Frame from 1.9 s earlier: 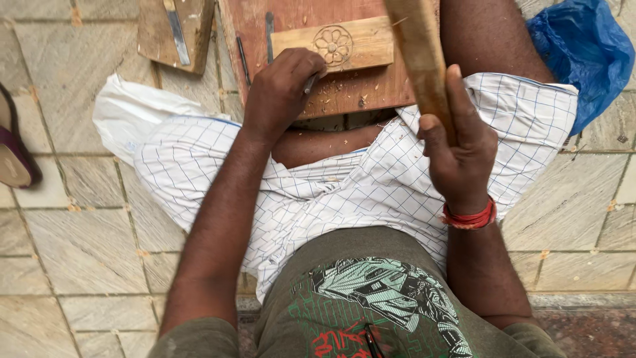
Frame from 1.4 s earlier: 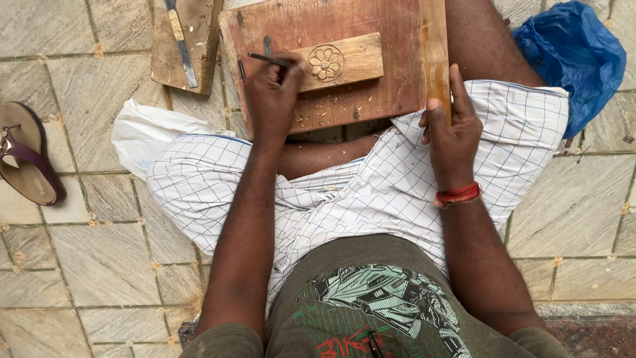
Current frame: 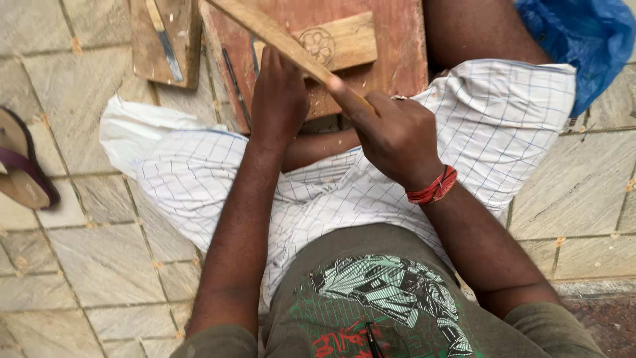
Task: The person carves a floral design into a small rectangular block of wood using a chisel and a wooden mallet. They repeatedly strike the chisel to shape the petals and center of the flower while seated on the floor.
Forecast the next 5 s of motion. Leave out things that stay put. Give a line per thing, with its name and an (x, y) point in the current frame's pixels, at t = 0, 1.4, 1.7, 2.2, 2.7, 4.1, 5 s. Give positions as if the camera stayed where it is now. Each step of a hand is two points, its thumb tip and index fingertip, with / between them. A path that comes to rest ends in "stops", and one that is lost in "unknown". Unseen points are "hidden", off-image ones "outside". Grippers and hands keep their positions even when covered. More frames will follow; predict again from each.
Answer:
long wooden mallet stick: (281, 42) (305, 36) (344, 45) (414, 46) (334, 41) (427, 13) (419, 24)
dark chisel with flared tip: hidden hidden hidden (266, 47) (297, 33) (271, 86) (271, 86)
left hand: (296, 73)/(292, 41) (294, 66)/(302, 37) (303, 53)/(307, 54) (291, 46)/(283, 46) (301, 47)/(297, 36) (247, 96)/(230, 89) (250, 77)/(238, 83)
right hand: (352, 108)/(341, 81) (365, 120)/(367, 90) (385, 126)/(398, 101) (411, 104)/(438, 68) (372, 117)/(381, 92) (426, 87)/(445, 52) (411, 83)/(435, 43)

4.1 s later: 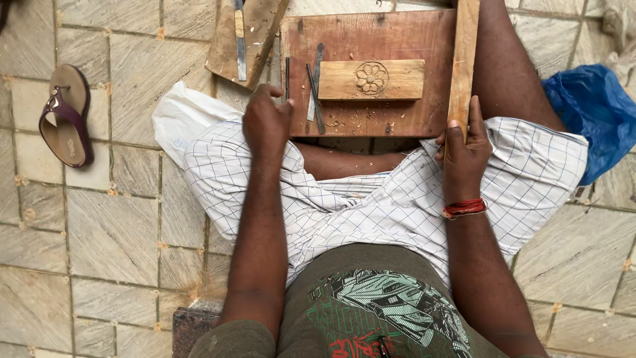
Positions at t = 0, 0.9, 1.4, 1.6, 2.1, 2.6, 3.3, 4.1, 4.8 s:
long wooden mallet stick: (463, 62) (455, 69) (453, 67) stops
dark chisel with flared tip: (315, 97) (315, 97) (315, 97) (314, 97) (312, 108) (312, 108) (322, 117) (345, 135) (345, 135)
flat steel chisel: (316, 80) (316, 80) (316, 80) (316, 80) (316, 80) (316, 80) (316, 80) (316, 77) (338, 73)
left hand: (291, 101)/(277, 93) (297, 86)/(286, 89) (310, 97)/(301, 109) (319, 110)/(306, 117) (298, 96)/(293, 98) (304, 105)/(295, 102) (304, 108)/(286, 92) (304, 104)/(297, 107) (332, 98)/(330, 79)
right hand: (453, 122)/(473, 96) (440, 116)/(466, 88) (436, 119)/(464, 87) (434, 119)/(462, 86) stops

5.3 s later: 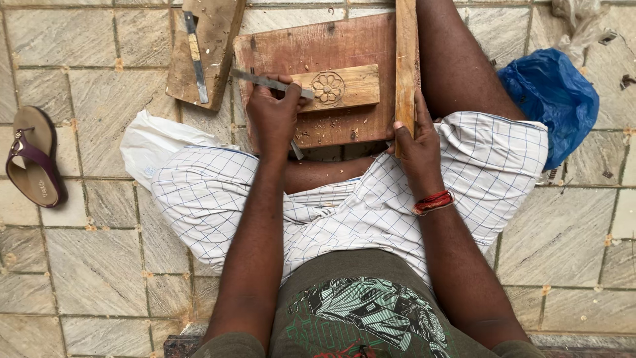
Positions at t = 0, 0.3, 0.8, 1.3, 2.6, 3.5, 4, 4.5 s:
long wooden mallet stick: (405, 68) (406, 68) (256, 109) (212, 145) (241, 48) (423, 54) (428, 54) (442, 49)
flat steel chisel: (273, 84) (285, 95) (287, 97) (282, 95) (288, 80) (373, 76) (352, 68) (348, 68)
left hand: (295, 85)/(289, 82) (303, 86)/(300, 85) (300, 86)/(297, 78) (300, 87)/(300, 80) (312, 84)/(310, 80) (374, 69)/(385, 67) (372, 41)/(375, 63) (370, 39)/(373, 65)
right hand: (396, 125)/(418, 92) (399, 123)/(421, 88) (317, 173)/(291, 148) (292, 197)/(261, 174) (299, 61)/(280, 39) (439, 115)/(431, 103) (438, 115)/(433, 98) (420, 127)/(457, 95)

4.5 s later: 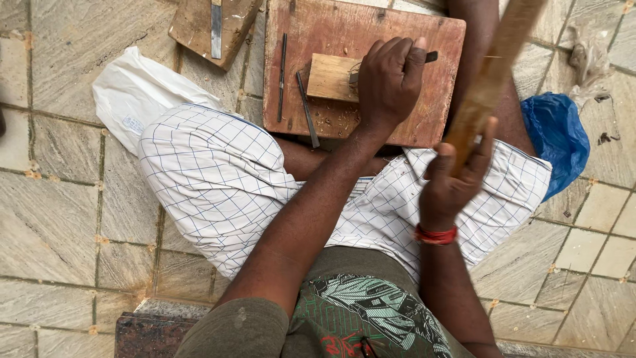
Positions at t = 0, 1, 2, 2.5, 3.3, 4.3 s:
long wooden mallet stick: (494, 75) (495, 81) (438, 81) (436, 85) (434, 84) (429, 89)
flat steel chisel: (394, 68) (392, 82) (252, 82) (287, 99) (262, 73) hidden
thin dark rod chisel: (281, 78) (281, 78) (281, 78) (281, 78) (281, 78) (314, 55)
left hand: (420, 42)/(409, 69) (424, 70)/(412, 85) (236, 58)/(240, 57) (286, 86)/(283, 69) (270, 63)/(257, 41) (325, 66)/(304, 42)
right hand: (450, 145)/(494, 123) (463, 143)/(496, 119) (410, 142)/(441, 116) (400, 144)/(437, 121) (411, 136)/(433, 130) (434, 137)/(440, 126)

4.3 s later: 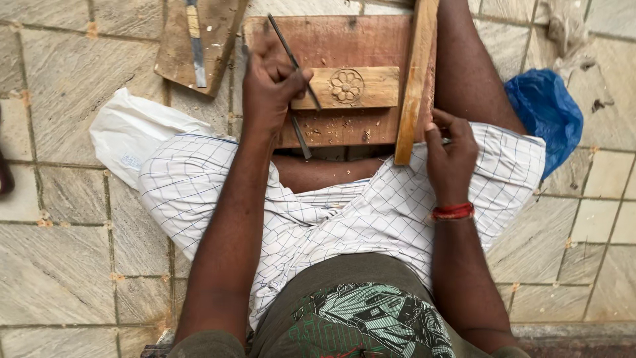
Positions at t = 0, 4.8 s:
long wooden mallet stick: (415, 78) (420, 58)
thin dark rod chisel: (294, 62) (324, 90)
left hand: (308, 71)/(286, 50) (322, 95)/(317, 89)
right hand: (427, 124)/(432, 112) (407, 74)/(416, 49)

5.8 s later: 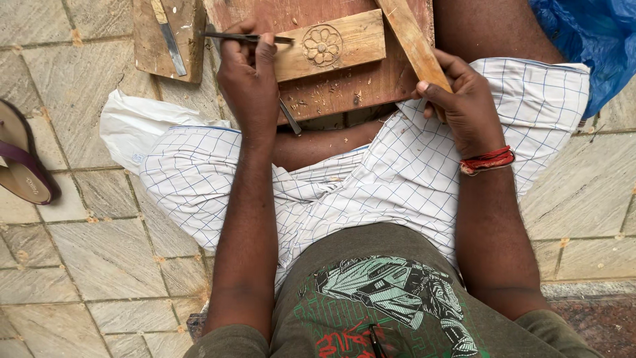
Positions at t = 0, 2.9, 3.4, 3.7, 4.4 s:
long wooden mallet stick: (409, 38) hidden (428, 39) (430, 50) (405, 60)
thin dark rod chisel: (248, 38) hidden (290, 92) (267, 74) hidden
left hand: (272, 37)/(257, 24) (290, 67)/(270, 61) (316, 87)/(303, 79) (284, 72)/(257, 52) (312, 22)/(307, 23)

